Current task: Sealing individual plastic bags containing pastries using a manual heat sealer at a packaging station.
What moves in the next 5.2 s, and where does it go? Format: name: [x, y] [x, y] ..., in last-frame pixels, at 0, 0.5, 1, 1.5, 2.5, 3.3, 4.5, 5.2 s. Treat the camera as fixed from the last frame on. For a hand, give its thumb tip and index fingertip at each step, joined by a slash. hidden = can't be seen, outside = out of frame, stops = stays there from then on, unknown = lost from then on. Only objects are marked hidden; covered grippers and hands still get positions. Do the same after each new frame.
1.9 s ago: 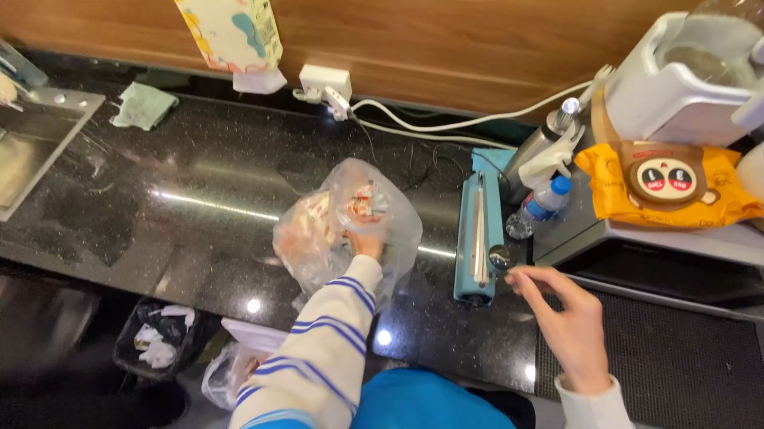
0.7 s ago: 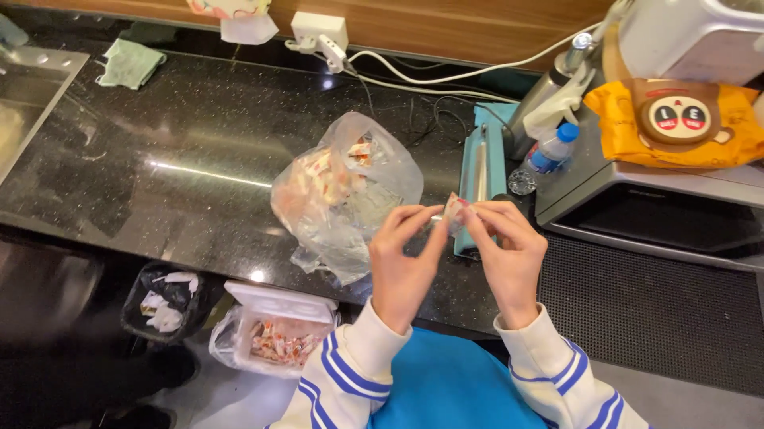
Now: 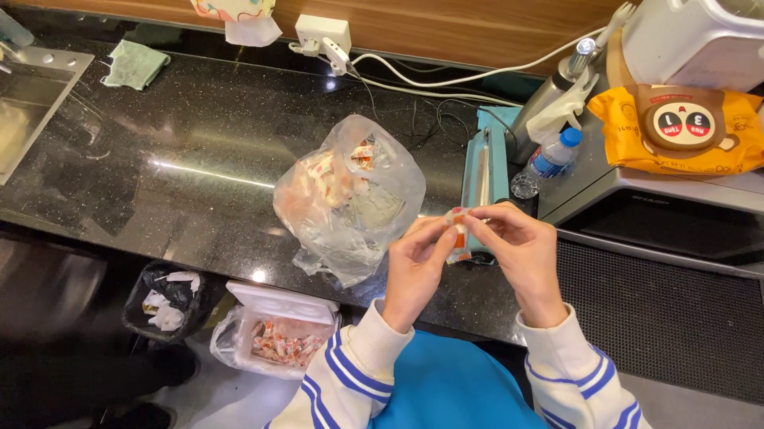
small wrapped pastry packet: [458, 235] [461, 250] [439, 232] [437, 243] [424, 251] [458, 273] [462, 194] [466, 191]
teal manual heat sealer: [485, 191] [485, 191] [485, 191] [485, 191] [485, 191] [485, 191] [481, 170] [481, 173]
left hand: [461, 232]/[461, 212] [470, 239]/[464, 229] [436, 221]/[433, 218] [439, 228]/[434, 228] [426, 232]/[402, 208] [475, 267]/[457, 224] [474, 197]/[467, 183] [477, 196]/[475, 182]
right hand: [458, 220]/[463, 209] [467, 231]/[467, 222] [458, 251]/[451, 252] [458, 256]/[451, 256] [450, 270]/[448, 271] [457, 250]/[456, 244] [488, 210]/[497, 203] [481, 221]/[489, 215]

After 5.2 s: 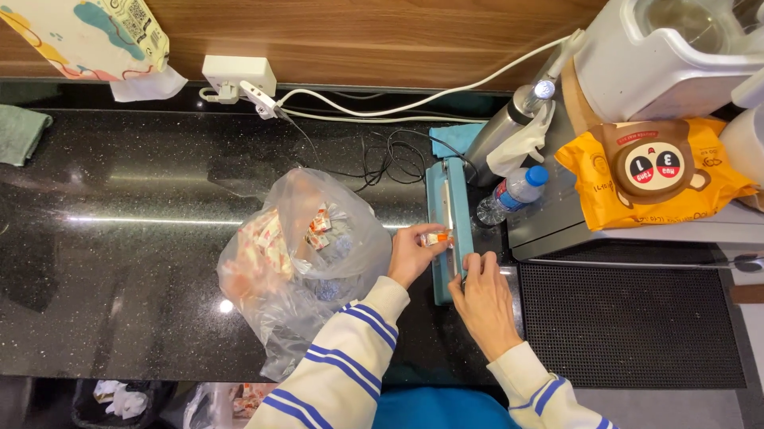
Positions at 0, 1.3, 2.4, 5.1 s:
left hand: [448, 243]/[443, 226] [440, 242]/[433, 226] [429, 250]/[417, 228] unknown
right hand: [459, 278]/[467, 274] [458, 279]/[466, 273] [455, 280]/[474, 261] [342, 221]/[333, 197]

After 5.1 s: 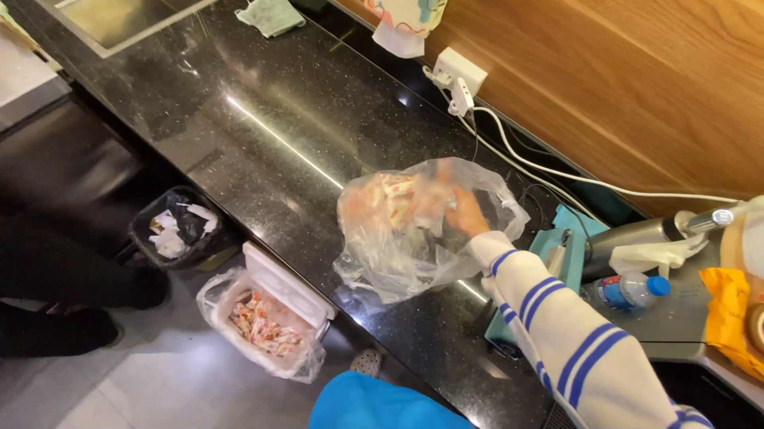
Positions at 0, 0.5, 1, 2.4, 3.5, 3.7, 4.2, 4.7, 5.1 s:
small wrapped pastry packet: hidden hidden hidden [544, 373] [525, 331] [527, 338] [517, 330] [520, 318] [521, 317]
right hand: [446, 210]/[451, 189] [438, 217]/[437, 202] [445, 202]/[447, 201] [562, 355]/[568, 350] [527, 361]/[518, 369] [525, 362]/[518, 369] [511, 357]/[505, 366] [526, 346]/[519, 341] [519, 336]/[510, 334]

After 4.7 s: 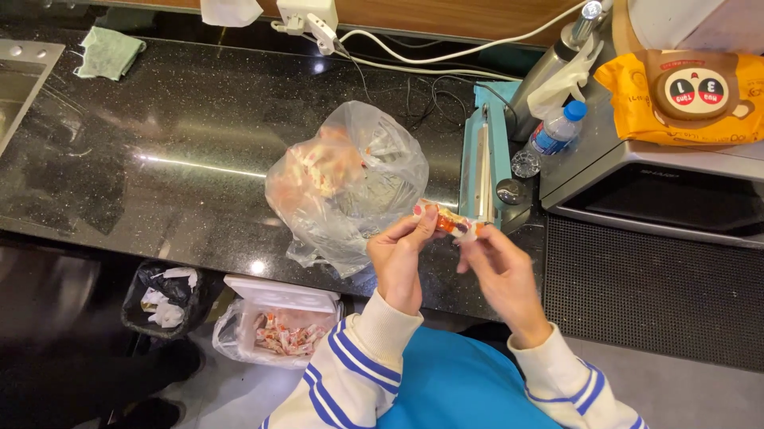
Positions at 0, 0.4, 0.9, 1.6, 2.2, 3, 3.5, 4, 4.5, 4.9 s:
small wrapped pastry packet: [449, 223] [447, 222] [455, 216] [466, 222] [447, 227] [479, 256] [481, 231] [477, 179] [466, 178] [466, 175]
left hand: [437, 209]/[438, 217] [440, 210]/[439, 217] [444, 210]/[447, 216] [454, 219]/[454, 222] [432, 218]/[430, 224] [481, 252]/[469, 202] [488, 224]/[474, 189] [488, 184]/[467, 159] [473, 179]/[472, 167] [474, 175]/[472, 167]
right hand: [467, 244]/[459, 243] [453, 239]/[445, 242] [486, 230]/[469, 236] [503, 225]/[484, 241] [479, 229]/[466, 252] [472, 235]/[477, 218] [486, 202]/[487, 199] [509, 166]/[510, 163] [491, 198]/[503, 169] [490, 196]/[498, 171]

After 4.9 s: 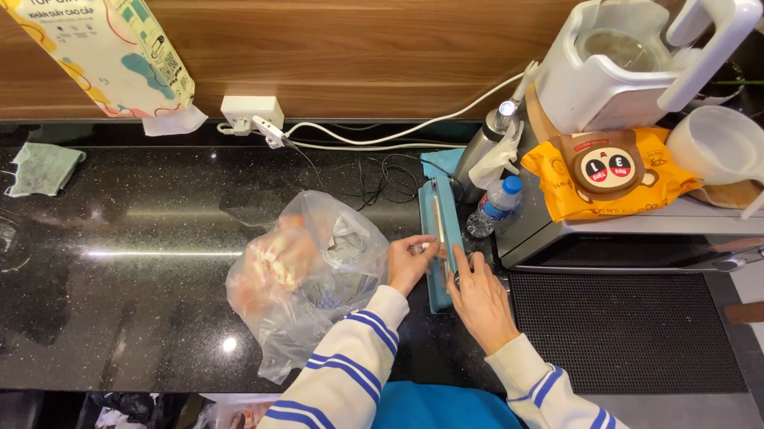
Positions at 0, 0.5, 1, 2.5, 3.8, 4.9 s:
small wrapped pastry packet: [427, 248] [427, 248] [426, 249] [425, 249] [425, 248] [442, 286]
left hand: [435, 247]/[432, 239] [436, 246]/[434, 239] [436, 246]/[434, 239] [429, 248]/[424, 237] [421, 263]/[404, 238] [448, 284]/[438, 272]
right hand: [453, 275]/[456, 249] [451, 276]/[455, 250] [450, 278]/[454, 252] [450, 281]/[454, 257] [458, 259]/[457, 233] [448, 279]/[446, 269]

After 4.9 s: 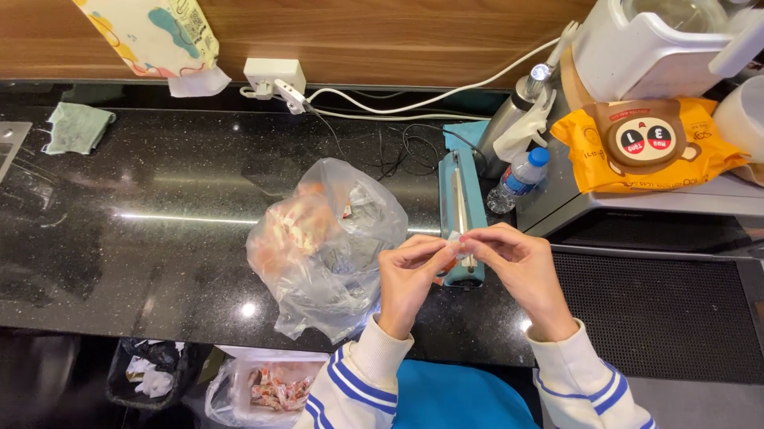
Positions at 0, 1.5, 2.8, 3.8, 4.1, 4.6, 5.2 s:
small wrapped pastry packet: [455, 251] [443, 222] [445, 221] [443, 220] [443, 220] [443, 221] [436, 214]
left hand: [462, 250]/[452, 237] [456, 227]/[450, 215] [457, 227]/[455, 214] [460, 227]/[452, 207] [458, 228]/[452, 208] [458, 228]/[451, 208] [445, 219]/[433, 196]
right hand: [461, 244]/[460, 235] [466, 253]/[470, 247] [464, 255]/[469, 251] [465, 253]/[469, 252] [465, 253]/[469, 251] [465, 253]/[469, 252] [466, 245]/[479, 229]

